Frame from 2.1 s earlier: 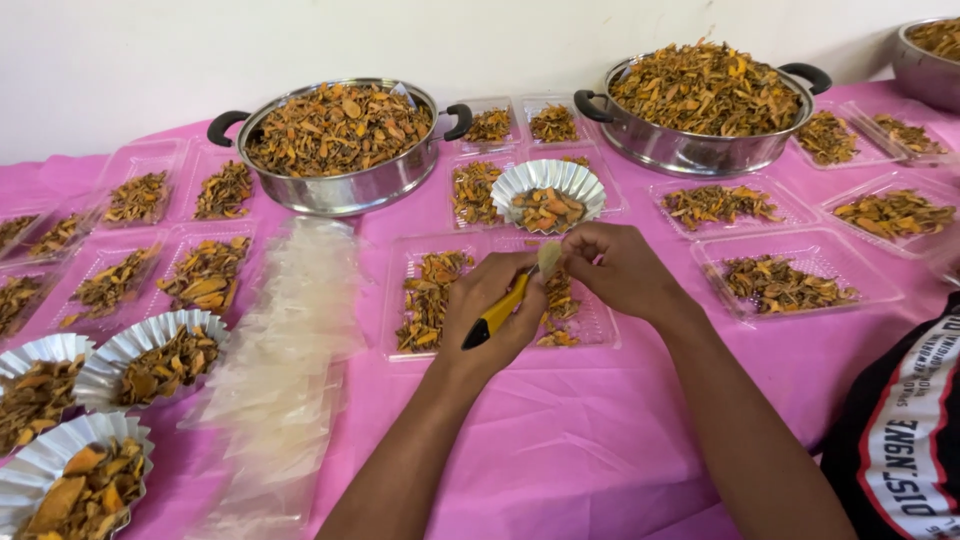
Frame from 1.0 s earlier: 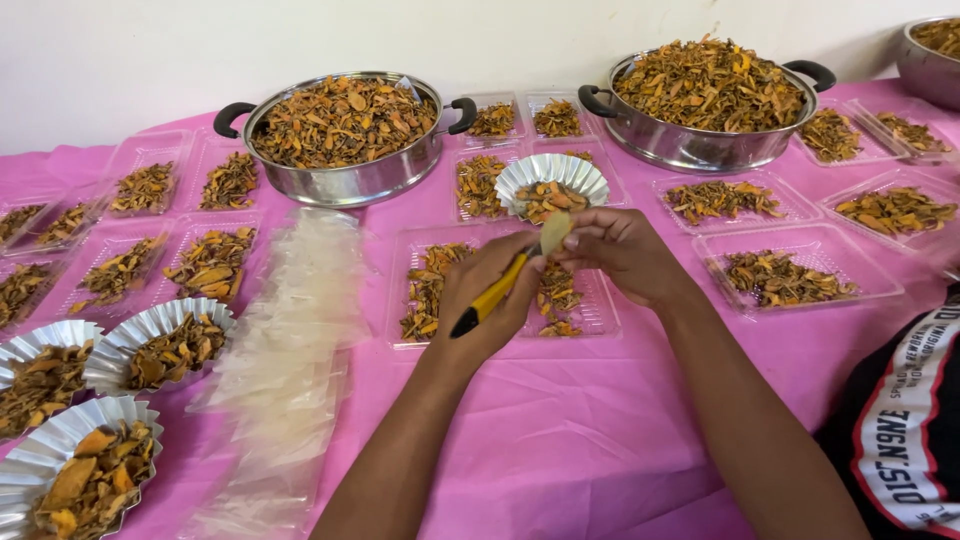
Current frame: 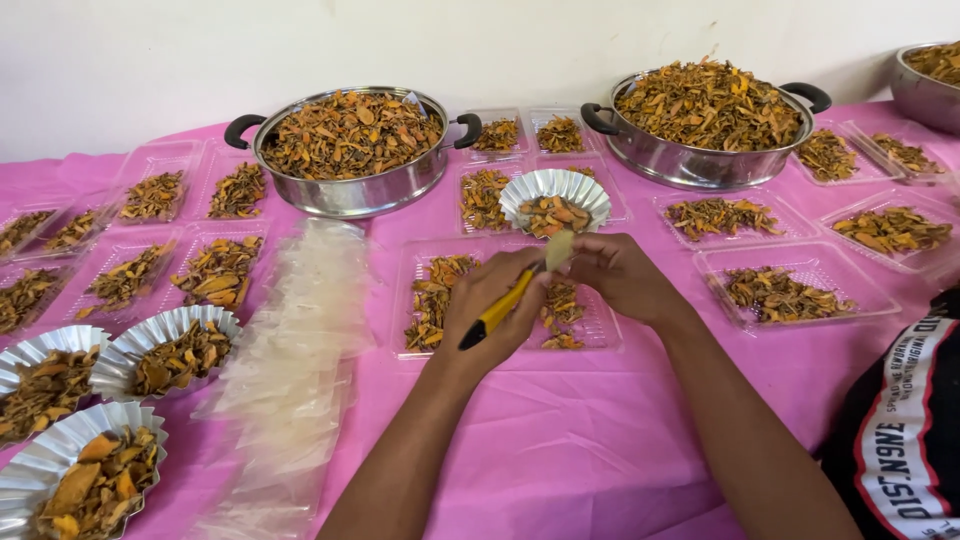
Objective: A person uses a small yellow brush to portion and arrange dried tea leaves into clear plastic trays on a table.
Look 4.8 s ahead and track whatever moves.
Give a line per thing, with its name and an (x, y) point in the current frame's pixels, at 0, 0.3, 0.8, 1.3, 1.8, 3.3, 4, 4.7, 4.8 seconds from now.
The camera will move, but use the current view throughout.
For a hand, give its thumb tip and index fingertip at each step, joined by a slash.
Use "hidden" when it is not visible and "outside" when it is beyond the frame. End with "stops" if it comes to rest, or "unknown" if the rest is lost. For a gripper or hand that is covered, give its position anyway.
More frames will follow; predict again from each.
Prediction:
small yellow brush: (509, 299) (507, 298) (521, 307) (509, 304) (502, 308) (493, 312) (525, 317) (504, 320) (504, 318)
left hand: (544, 280)/(550, 271) (544, 279)/(549, 264) (553, 293)/(556, 278) (550, 282)/(555, 263) (538, 283)/(547, 271) (530, 285)/(537, 280) (561, 290)/(560, 264) (544, 289)/(559, 270) (543, 292)/(559, 279)
right hand: (559, 267)/(541, 245) (568, 259)/(555, 238) (572, 246)/(564, 231) (576, 249)/(564, 221) (579, 244)/(565, 220) (574, 255)/(566, 240) (577, 254)/(569, 238) (567, 267)/(557, 249) (569, 267)/(559, 250)

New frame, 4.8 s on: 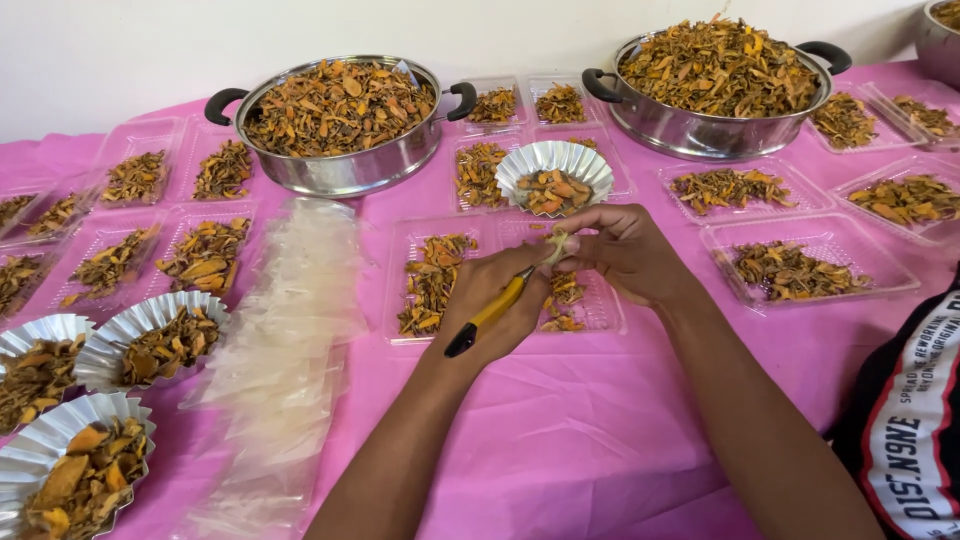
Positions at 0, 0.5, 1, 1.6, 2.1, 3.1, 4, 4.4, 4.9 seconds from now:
small yellow brush: (501, 300) (498, 299) (486, 295) (497, 291) (501, 290) (490, 281) (477, 296) (488, 295) (490, 284)
left hand: (542, 272)/(559, 258) (531, 264)/(542, 246) (522, 247)/(516, 212) (540, 248)/(529, 223) (543, 254)/(532, 229) (549, 242)/(536, 224) (531, 245)/(533, 244) (535, 248)/(535, 240) (533, 251)/(531, 252)
right hand: (570, 244)/(559, 225) (584, 176)/(585, 148) (576, 269)/(576, 271) (578, 292)/(563, 291) (573, 292)/(573, 294) (569, 240)/(565, 233) stops

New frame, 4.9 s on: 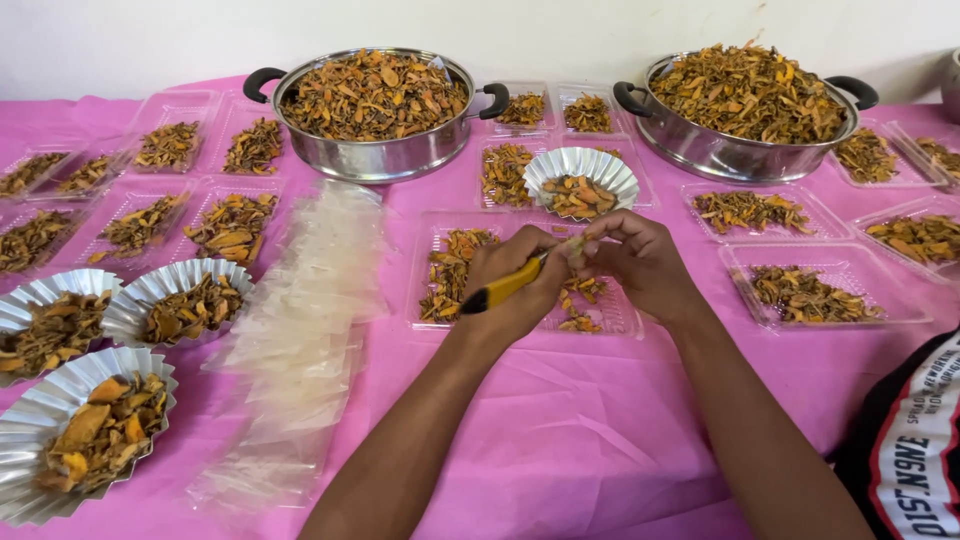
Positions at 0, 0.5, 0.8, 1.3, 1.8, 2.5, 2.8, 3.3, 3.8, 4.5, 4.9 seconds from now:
dried orange-brown leaf piece: (586, 240) (588, 239) (589, 238) (597, 241) (597, 244) (595, 245) (594, 247) (600, 243) (590, 192) hidden hidden
left hand: (563, 251)/(561, 252) (565, 262)/(564, 258) (553, 256)/(551, 265) (565, 255)/(566, 251) (571, 261)/(571, 262) (560, 262)/(563, 266) (562, 263)/(558, 270) (577, 259)/(577, 254) (552, 246)/(551, 241) (562, 259)/(565, 237) (553, 247)/(561, 221)
right hand: (588, 250)/(585, 236) (599, 244)/(582, 226) (604, 243)/(590, 227) (608, 246)/(595, 232) (604, 247)/(593, 234) (609, 246)/(597, 235) (609, 247)/(598, 237) (603, 245)/(593, 232) (595, 191)/(602, 162) (581, 331)/(579, 324) (575, 272)/(566, 265)

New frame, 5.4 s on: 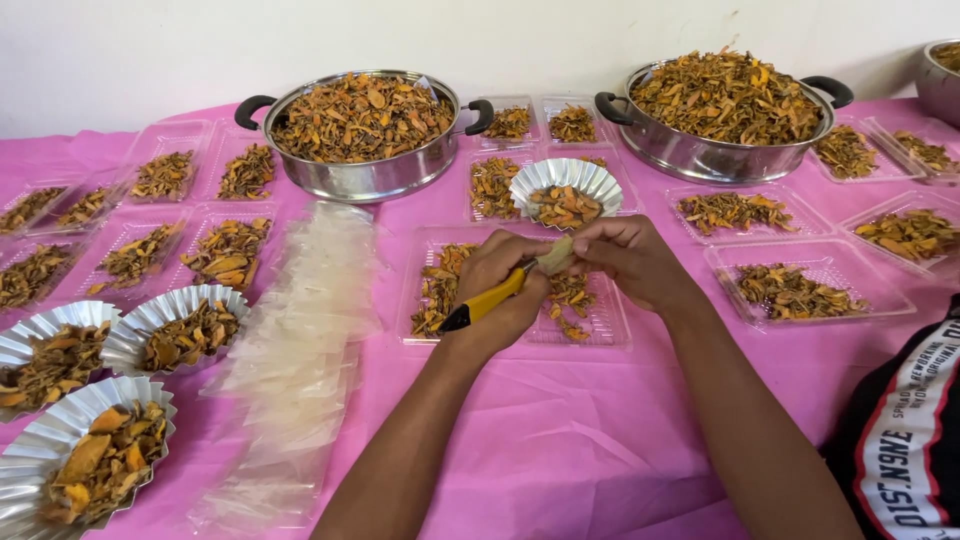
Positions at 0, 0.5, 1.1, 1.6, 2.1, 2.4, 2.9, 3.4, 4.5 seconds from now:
dried orange-brown leaf piece: (571, 245) (568, 247) (562, 240) (555, 247) (548, 261) (555, 260) (555, 245) stops
right hand: (575, 245)/(565, 242) (574, 250)/(561, 234) (568, 249)/(559, 230) (562, 260)/(552, 239) (554, 272)/(539, 253) (556, 272)/(542, 251) (563, 258)/(550, 236) (561, 262)/(553, 235) (561, 252)/(551, 233)

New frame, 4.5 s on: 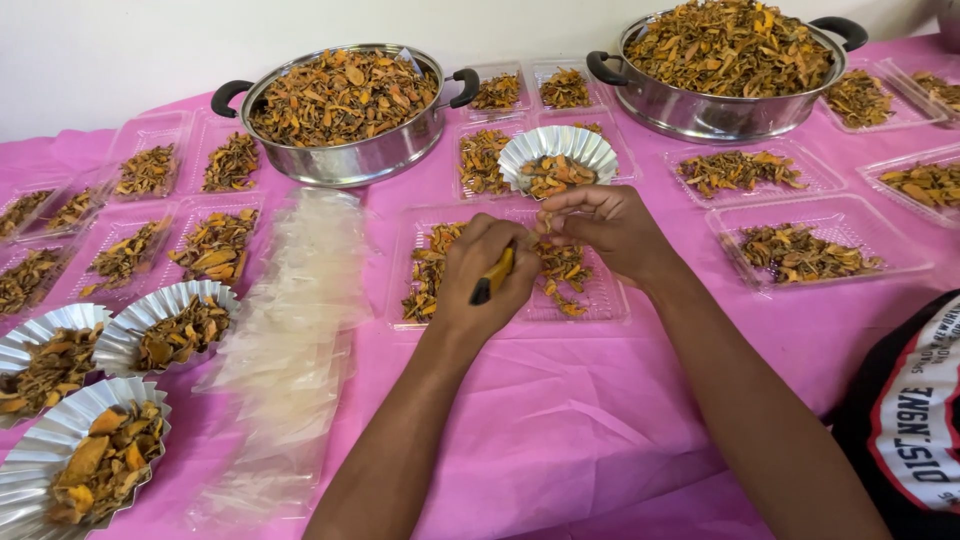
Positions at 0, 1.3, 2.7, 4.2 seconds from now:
dried orange-brown leaf piece: (545, 220) (556, 217) stops
right hand: (552, 226)/(541, 206) (562, 218)/(557, 203) (562, 205)/(556, 185) (565, 210)/(559, 194)

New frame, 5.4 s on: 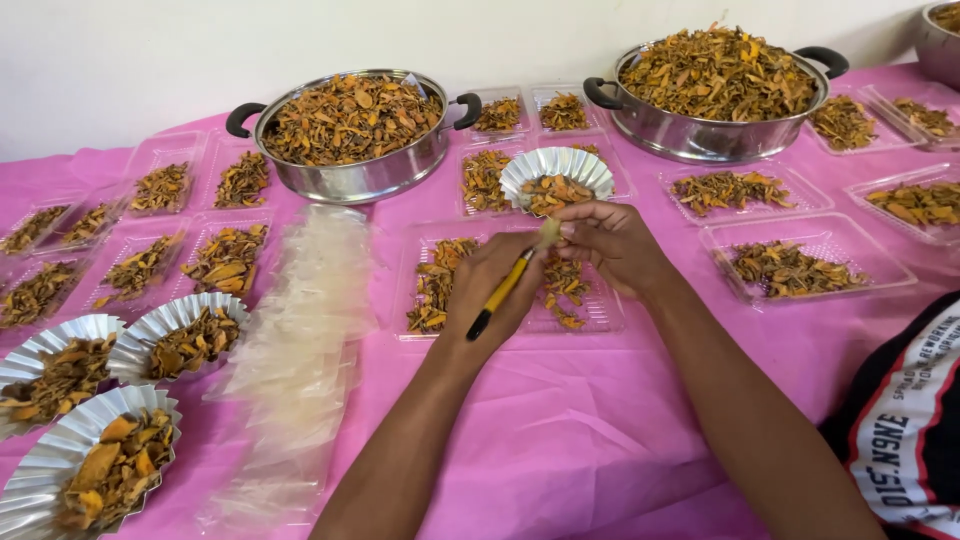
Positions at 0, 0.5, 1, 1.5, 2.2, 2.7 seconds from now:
small yellow brush: (507, 283) (527, 284) (518, 275) (557, 289) (542, 287) (509, 289)
left hand: (543, 258)/(547, 239) (550, 269)/(556, 252) (541, 248)/(535, 206) (590, 283)/(581, 240) (566, 265)/(565, 235) (529, 258)/(538, 236)
right hand: (565, 232)/(557, 217) (563, 231)/(557, 217) (566, 221)/(560, 205) (572, 220)/(566, 199) (572, 223)/(569, 209) (595, 179)/(596, 164)

